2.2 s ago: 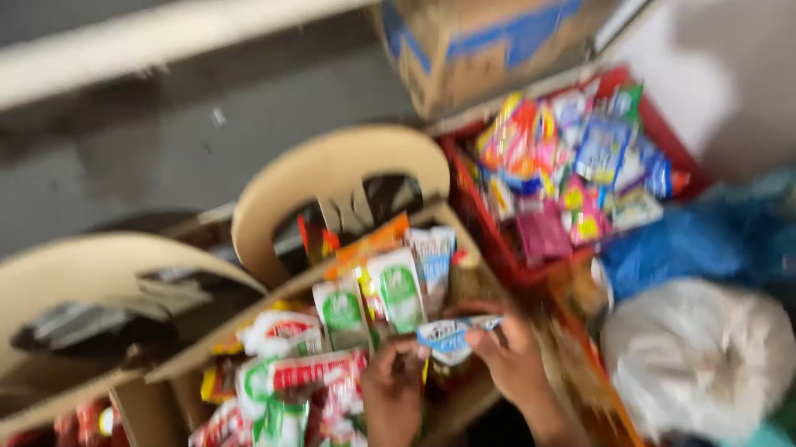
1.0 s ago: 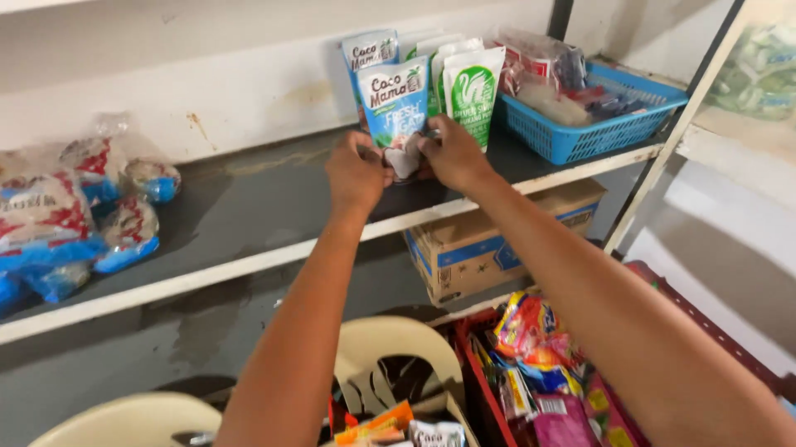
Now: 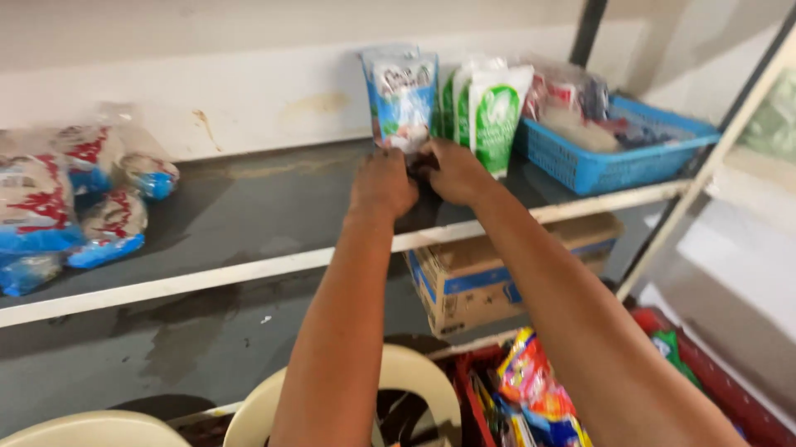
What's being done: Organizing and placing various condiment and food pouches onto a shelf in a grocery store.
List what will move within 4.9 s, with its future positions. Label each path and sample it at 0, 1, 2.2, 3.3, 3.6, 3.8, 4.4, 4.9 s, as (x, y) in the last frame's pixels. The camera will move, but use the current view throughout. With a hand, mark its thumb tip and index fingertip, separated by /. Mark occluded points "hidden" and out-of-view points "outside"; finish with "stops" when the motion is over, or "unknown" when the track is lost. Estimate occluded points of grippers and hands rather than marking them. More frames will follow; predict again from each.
right hand: (422, 172)/(422, 154) (422, 179)/(410, 154) (454, 401)/(452, 388) outside outside outside outside outside

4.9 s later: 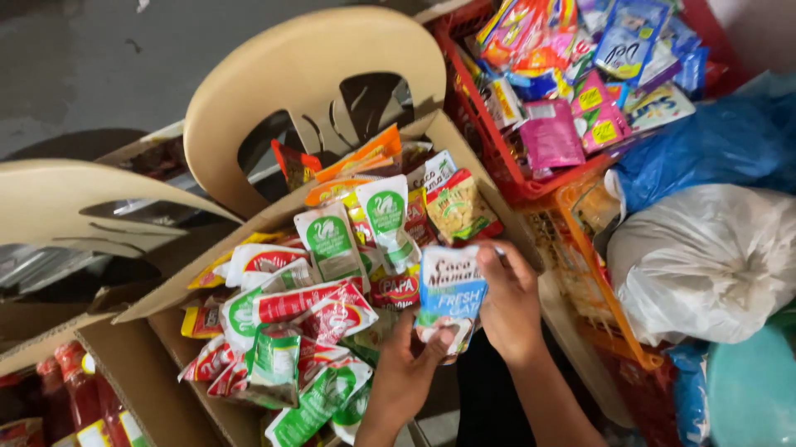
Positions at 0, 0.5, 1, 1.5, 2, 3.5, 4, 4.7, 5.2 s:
blue Coco Mama pouch: (449, 298) (450, 249) outside outside outside outside outside outside hidden
left hand: (450, 333)/(444, 311) (445, 291)/(435, 258) (468, 20)/outside outside outside outside outside (441, 284)/(438, 267) (428, 380)/(425, 360)
right hand: (489, 254)/(475, 250) (490, 282)/(487, 255) (588, 6)/(569, 15) outside outside outside outside (478, 252)/(473, 249) (454, 340)/(451, 332)

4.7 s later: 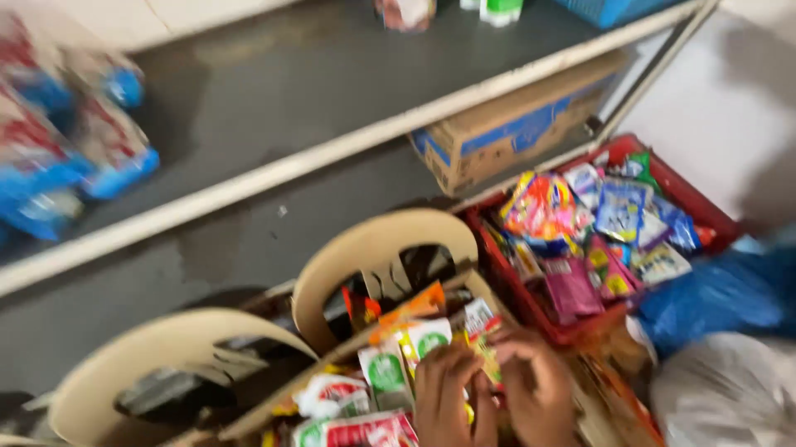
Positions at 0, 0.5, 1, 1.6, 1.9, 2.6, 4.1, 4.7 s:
blue Coco Mama pouch: (479, 318) (479, 318) (479, 318) (470, 326) (490, 411) outside (479, 410) (547, 116)
left hand: (478, 375)/(474, 358) outside outside/(465, 446) outside/(457, 420) outside/(456, 414) outside (464, 431)/(456, 398) (470, 188)/(460, 187)
right hand: (507, 352)/(502, 348) outside/(494, 444) (472, 330)/(469, 305) (478, 358)/(476, 353) outside outside/(528, 425) (509, 435)/(504, 404) (571, 180)/(568, 172)

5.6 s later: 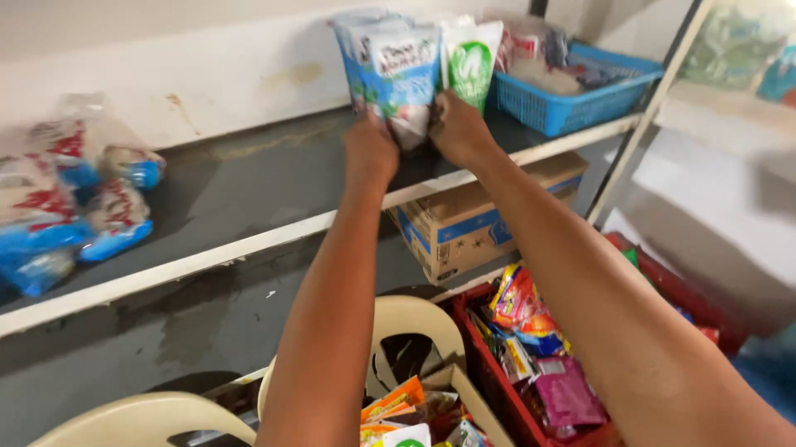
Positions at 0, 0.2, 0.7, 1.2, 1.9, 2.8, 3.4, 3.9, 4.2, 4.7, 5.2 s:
blue Coco Mama pouch: (405, 87) (406, 70) (404, 82) (401, 83) (378, 98) stops
blue Coco Mama pouch: (466, 435) (466, 435) (466, 435) (466, 435) (466, 435) (466, 435) (461, 413) (474, 431) outside outside outside
left hand: (379, 126)/(376, 114) (384, 112)/(364, 87) (406, 149)/(394, 135) (405, 148)/(390, 134) (405, 167)/(391, 153) outside/(410, 421) (461, 424)/(446, 397) (455, 430)/(452, 412) outside outside outside
right hand: (433, 126)/(439, 113) (431, 120)/(441, 103) (434, 136)/(429, 125) (439, 138)/(425, 125) (433, 144)/(438, 143) (488, 427)/(487, 424) outside outside outside/(485, 441) outside outside

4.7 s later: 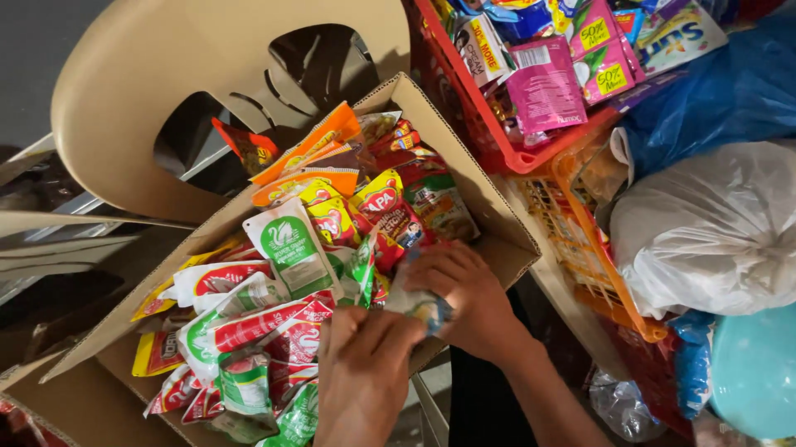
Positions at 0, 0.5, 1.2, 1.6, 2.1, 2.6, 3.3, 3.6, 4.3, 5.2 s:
blue Coco Mama pouch: (419, 294) (428, 283) (430, 291) (447, 320) (433, 304) (433, 197) hidden hidden hidden hidden
left hand: (408, 339)/(418, 326) (413, 332)/(365, 282) (441, 365)/(423, 329) (435, 359)/(420, 319) (397, 322)/(390, 312) (361, 237)/(360, 219) unknown
right hand: (422, 325)/(414, 289) (432, 303)/(432, 286) (437, 311)/(432, 283) (474, 309)/(459, 297) (474, 328)/(448, 290) (478, 208)/(465, 190) unknown

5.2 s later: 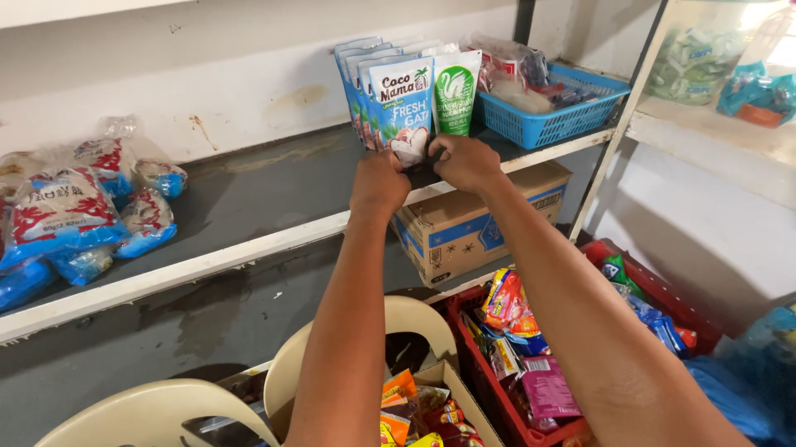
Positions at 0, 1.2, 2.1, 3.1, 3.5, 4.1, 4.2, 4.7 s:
green Silver Swan vinegar pouch: (343, 429) (343, 429) outside outside outside stops
right hand: (439, 167)/(433, 154) (448, 280)/(447, 274) outside outside outside outside outside outside

